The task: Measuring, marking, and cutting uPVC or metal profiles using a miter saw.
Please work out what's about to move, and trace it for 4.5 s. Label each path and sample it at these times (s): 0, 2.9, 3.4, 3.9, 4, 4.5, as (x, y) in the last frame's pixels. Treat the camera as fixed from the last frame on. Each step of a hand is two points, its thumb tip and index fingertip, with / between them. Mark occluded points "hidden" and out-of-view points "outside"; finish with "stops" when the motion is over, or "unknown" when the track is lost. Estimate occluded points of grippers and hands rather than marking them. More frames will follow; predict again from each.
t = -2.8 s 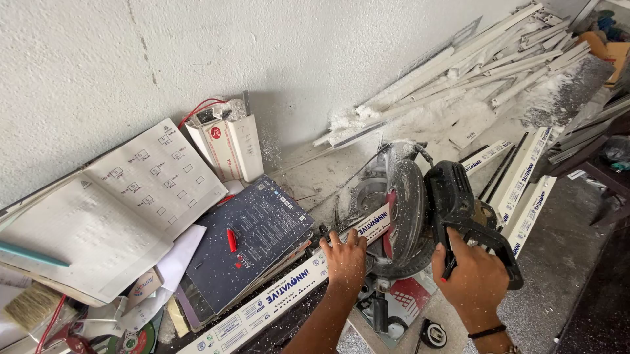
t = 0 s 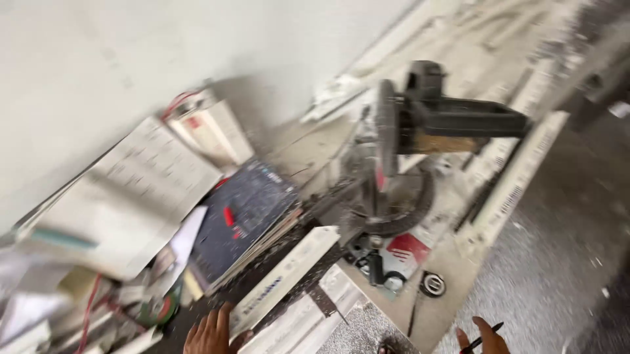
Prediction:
white uPVC profile with printed film: (271, 288) (238, 315) (233, 323) (235, 313) (234, 313) (225, 320)
black and silver tape measure: (432, 284) hidden outside outside outside outside
black pen with red end: (482, 337) (355, 215) (355, 219) (356, 220) (347, 233) outside
right hand: (465, 330)/(481, 320) (333, 217)/(334, 228) (332, 218)/(334, 229) (340, 221)/(340, 231) (333, 230)/(326, 244) outside

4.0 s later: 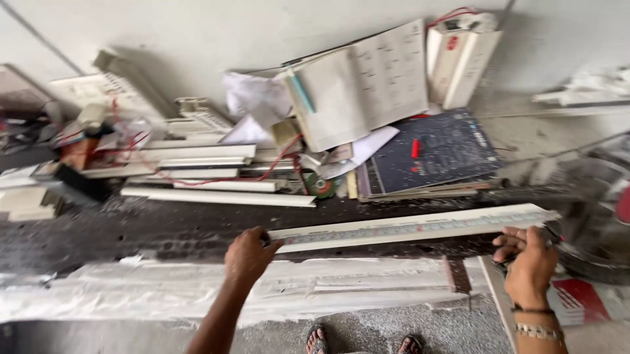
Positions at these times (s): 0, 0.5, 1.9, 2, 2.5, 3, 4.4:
white uPVC profile with printed film: (399, 228) (387, 229) (376, 229) (378, 228) (378, 229) (376, 230) (431, 237)
black pen with red end: (546, 236) (334, 248) (316, 264) (320, 281) (304, 254) (301, 253) hidden
left hand: (282, 243)/(266, 242) (277, 244)/(262, 245) (268, 241)/(257, 240) stops
right hand: (530, 224)/(507, 231) (324, 243)/(318, 236) (297, 261)/(298, 264) (301, 279)/(303, 280) (288, 249)/(290, 250) (286, 250)/(287, 252) outside

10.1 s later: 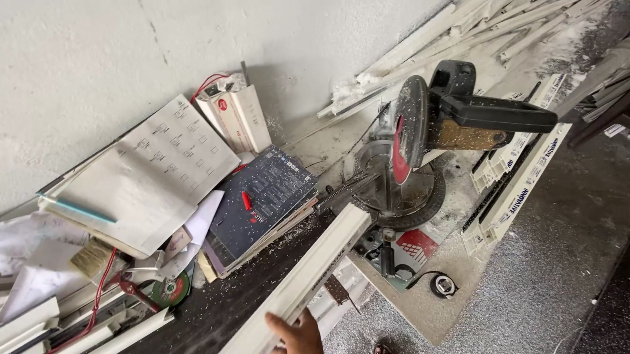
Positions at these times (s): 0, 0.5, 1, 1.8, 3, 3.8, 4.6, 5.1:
white uPVC profile with printed film: (300, 280) (304, 260) (304, 248) (338, 205) (299, 227) stops
black miter saw with red blade guard: (448, 120) (448, 120) (448, 120) (444, 113) (436, 131) (436, 133) (435, 137) (436, 140)
black pen with red end: hidden hidden hidden (463, 93) (450, 120) (450, 127) (448, 137) (452, 150)
right hand: (267, 318)/(282, 307) (322, 260)/(321, 267) (428, 279)/(413, 275) (447, 89)/(474, 82) (439, 115)/(451, 104) (439, 121)/(450, 110) (438, 128)/(448, 120) (436, 137)/(446, 129)

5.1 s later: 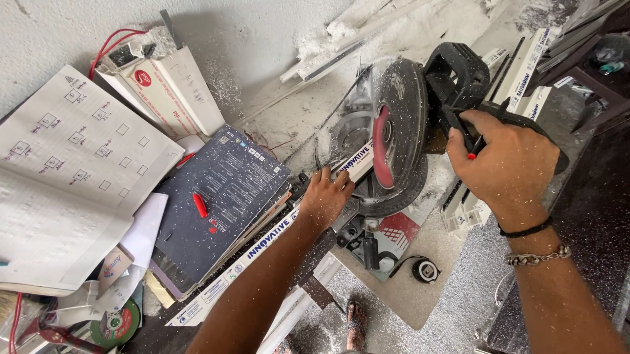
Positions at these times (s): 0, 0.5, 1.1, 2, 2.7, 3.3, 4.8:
white uPVC profile with printed film: (274, 236) (275, 234) (272, 235) (273, 234) (272, 235) (273, 244) (295, 281)
black miter saw with red blade guard: (433, 118) (427, 124) (418, 132) (418, 137) (416, 142) (435, 136) (430, 101)
black pen with red end: (474, 148) (470, 159) (460, 178) (452, 189) (448, 197) (485, 158) (417, 151)
left hand: (336, 196)/(345, 182) (335, 197)/(347, 181) (335, 197)/(345, 178) (339, 194)/(343, 176) (339, 195)/(342, 177) (332, 202)/(342, 180) (268, 304)/(250, 282)
right hand: (456, 130)/(467, 119) (450, 141)/(463, 130) (441, 158)/(453, 145) (436, 168)/(448, 155) (431, 175)/(444, 159) (458, 139)/(484, 114) (414, 152)/(412, 137)

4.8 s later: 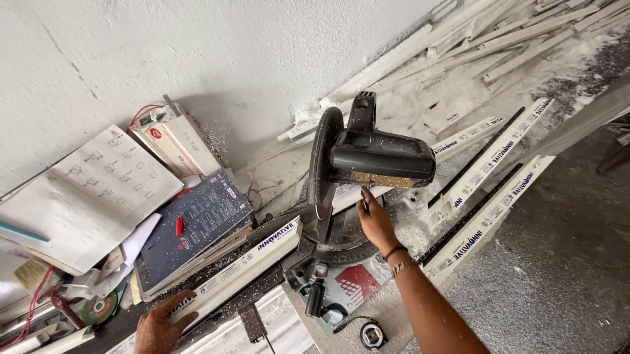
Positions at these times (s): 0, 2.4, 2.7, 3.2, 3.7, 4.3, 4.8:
white uPVC profile with printed film: (212, 293) outside outside (103, 351) stops
black and silver tape measure: (371, 335) (371, 335) (376, 343) outside outside outside hidden
black pen with red end: (365, 205) outside (377, 338) (290, 308) (275, 273) (204, 342) (269, 313)
short white uPVC offcut: (356, 195) (388, 192) (388, 192) (388, 192) hidden hidden hidden
left hand: (198, 315)/(192, 292) outside outside outside outside outside outside
right hand: (359, 204)/(364, 192) (414, 351)/(416, 329) (387, 341)/(403, 317) outside/(286, 333) (266, 291)/(260, 309) outside/(183, 353) (259, 328)/(266, 328)

